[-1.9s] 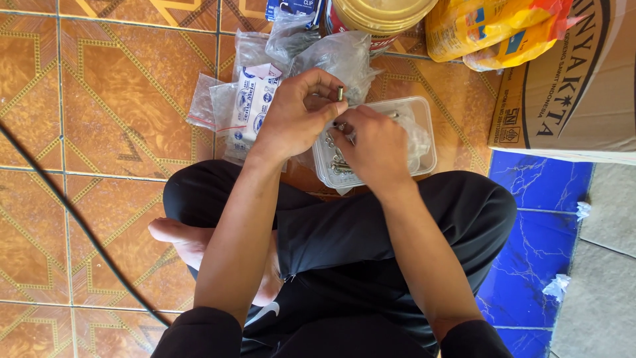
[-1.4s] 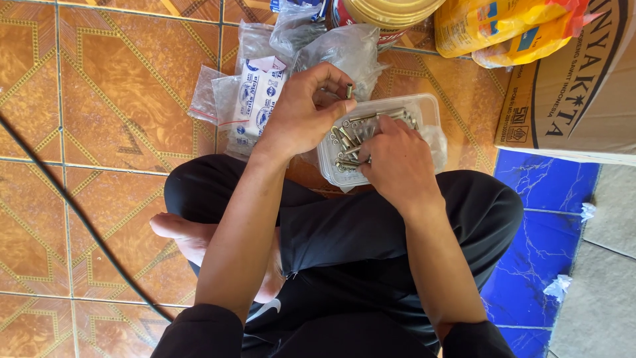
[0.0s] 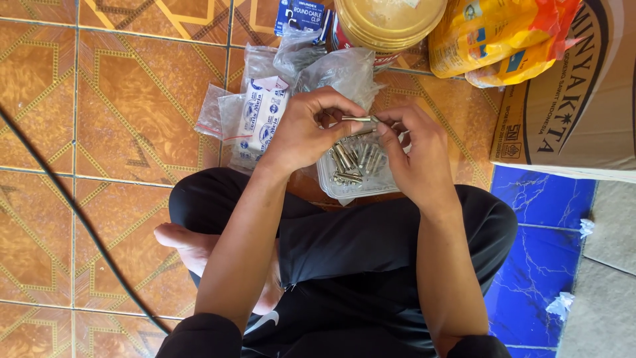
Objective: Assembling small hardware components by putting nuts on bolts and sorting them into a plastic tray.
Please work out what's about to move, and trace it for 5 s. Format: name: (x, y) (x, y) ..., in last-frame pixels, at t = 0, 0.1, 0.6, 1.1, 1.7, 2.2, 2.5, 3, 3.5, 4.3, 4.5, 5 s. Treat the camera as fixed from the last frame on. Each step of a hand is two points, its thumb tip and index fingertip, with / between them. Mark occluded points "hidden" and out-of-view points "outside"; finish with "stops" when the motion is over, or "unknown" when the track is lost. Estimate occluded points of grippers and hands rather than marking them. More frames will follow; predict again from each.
metal bolt: (358, 118) (357, 118) (354, 122) (363, 118) (360, 127) (347, 104) (350, 110) (351, 109) (352, 108) (365, 123) (369, 121) (371, 118)
left hand: (360, 129)/(362, 116) (358, 128)/(360, 115) (357, 130)/(359, 118) (365, 129)/(368, 110) (368, 140)/(365, 120) (355, 119)/(349, 97) (354, 124)/(352, 105) (353, 124)/(353, 106) (354, 125)/(354, 106) (366, 135)/(365, 115) (368, 131)/(370, 115) (368, 128)/(368, 112)
right hand: (379, 121)/(377, 117) (379, 120)/(379, 116) (371, 129)/(373, 122) (366, 136)/(376, 120) (356, 134)/(372, 127) (337, 158)/(342, 148) (350, 152)/(340, 145) (341, 147)/(340, 144) (341, 148)/(341, 145) (371, 125)/(379, 125) (370, 125)/(374, 115) (359, 128)/(380, 108)

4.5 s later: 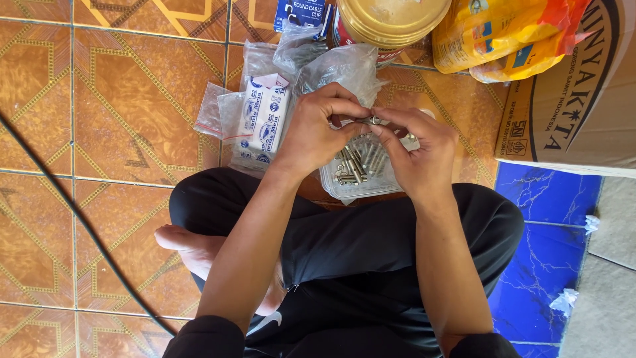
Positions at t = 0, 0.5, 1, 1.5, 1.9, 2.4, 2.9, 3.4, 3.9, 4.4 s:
metal bolt: (369, 119) (371, 117) (354, 99) (356, 101) (355, 102) (372, 118) (378, 122) (378, 115) (380, 115) (377, 121)
left hand: (368, 129)/(370, 113) (368, 126)/(368, 110) (356, 112)/(354, 90) (359, 113)/(356, 93) (356, 113)/(355, 96) (366, 122)/(370, 107) (369, 128)/(375, 114) (370, 127)/(373, 112) (372, 127)/(374, 113) (374, 132)/(376, 117)
right hand: (371, 124)/(375, 114) (359, 127)/(380, 107) (341, 156)/(338, 153) (338, 157)/(340, 149) (358, 133)/(363, 131) (366, 122)/(377, 110) (362, 125)/(383, 110) (369, 118)/(384, 102) (371, 119)/(389, 99) (379, 117)/(385, 109)

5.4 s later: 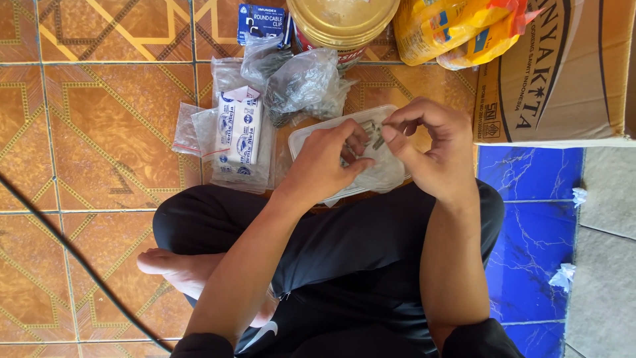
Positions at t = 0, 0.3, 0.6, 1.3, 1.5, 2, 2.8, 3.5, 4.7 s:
metal bolt: hidden hidden hidden hidden hidden hidden hidden (393, 140) (342, 117)
small clear plastic bag: (383, 171) (367, 160) (366, 154) (370, 155) (362, 144) (347, 136) (343, 137) (357, 148) (394, 170)
left hand: (368, 167)/(364, 142) (355, 151)/(355, 134) (356, 151)/(356, 134) (358, 148)/(353, 133) (344, 130)/(336, 121) (327, 115)/(317, 113) (327, 115)/(317, 110) (344, 131)/(335, 117) (357, 136)/(351, 117)
right hand: (377, 129)/(387, 127) (375, 151)/(378, 148) (375, 149)/(374, 142) (377, 134)/(382, 123) (389, 116)/(391, 114) (390, 164)/(392, 145) (380, 164)/(384, 142) (395, 150)/(401, 125) (359, 145)/(373, 122)

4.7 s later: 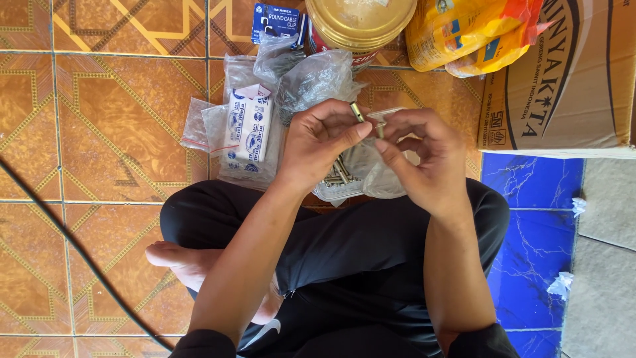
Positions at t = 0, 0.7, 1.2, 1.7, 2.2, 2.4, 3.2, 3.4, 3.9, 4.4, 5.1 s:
metal bolt: (357, 112) (369, 123) (355, 123) (328, 102) (335, 108) (335, 108) (338, 110) (340, 111) (348, 122) stops
left hand: (371, 132)/(366, 113) (376, 142)/(372, 126) (365, 136)/(361, 118) (336, 115)/(329, 98) (335, 124)/(335, 106) (334, 123)/(335, 105) (336, 127)/(336, 109) (337, 129)/(338, 111) (343, 137)/(345, 121) (344, 138)/(347, 122) (340, 133)/(343, 118)
right hand: (373, 141)/(388, 118) (366, 142)/(389, 120) (350, 139)/(374, 131) (332, 167)/(324, 153) (341, 158)/(334, 158) (338, 165)/(335, 157) (335, 162)/(336, 159) (345, 137)/(349, 135) (354, 120)/(355, 117) (350, 128)/(359, 121) (340, 134)/(365, 105)

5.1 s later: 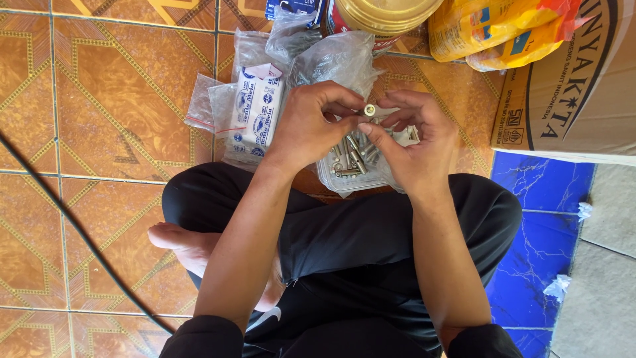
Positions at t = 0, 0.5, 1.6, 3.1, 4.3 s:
metal bolt: (369, 110) (352, 92) (375, 113) (382, 112) (380, 110)
small metal washer: (370, 110) (353, 91) hidden hidden hidden
left hand: (357, 123)/(363, 107) (344, 109)/(346, 92) (368, 122)/(373, 108) (371, 126)/(375, 113) (372, 129)/(375, 118)
right hand: (359, 124)/(389, 95) (340, 163)/(341, 155) (375, 114)/(384, 103) (370, 112)/(385, 97) (369, 112)/(383, 97)

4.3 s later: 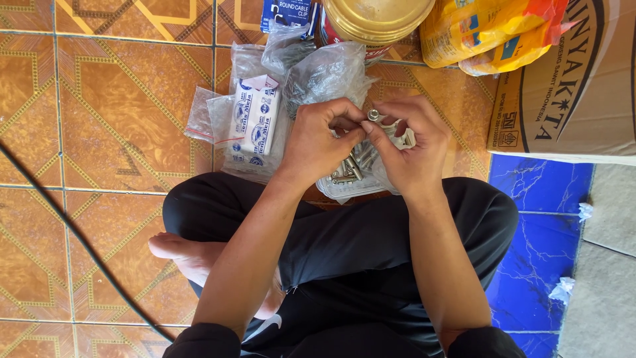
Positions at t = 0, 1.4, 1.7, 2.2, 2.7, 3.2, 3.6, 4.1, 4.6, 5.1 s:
metal bolt: (373, 115) (376, 125) (379, 130) (393, 129) hidden hidden hidden hidden hidden hidden
small clear plastic bag: (385, 179) (385, 179) (385, 179) (385, 179) (385, 179) (414, 174) (405, 163) (409, 159) (412, 133) (386, 122)
small metal nut: (374, 114) (378, 124) (380, 130) (395, 129) hidden hidden hidden hidden hidden hidden
left hand: (366, 134)/(368, 124) (367, 137)/(369, 129) (368, 132)/(370, 130) (390, 147)/(378, 122) (391, 182)/(390, 153) (389, 155)/(396, 143) (383, 146)/(389, 134) (382, 139)/(381, 125) (378, 125)/(373, 113) (360, 106)/(350, 98)
right hand: (361, 118)/(373, 103) (363, 120)/(371, 106) (358, 128)/(378, 119) (371, 127)/(392, 119) (412, 121)/(418, 109) (410, 123)/(418, 123) (392, 140)/(405, 142) (403, 129)/(409, 117) (426, 110)/(440, 96) (398, 167)/(402, 153)

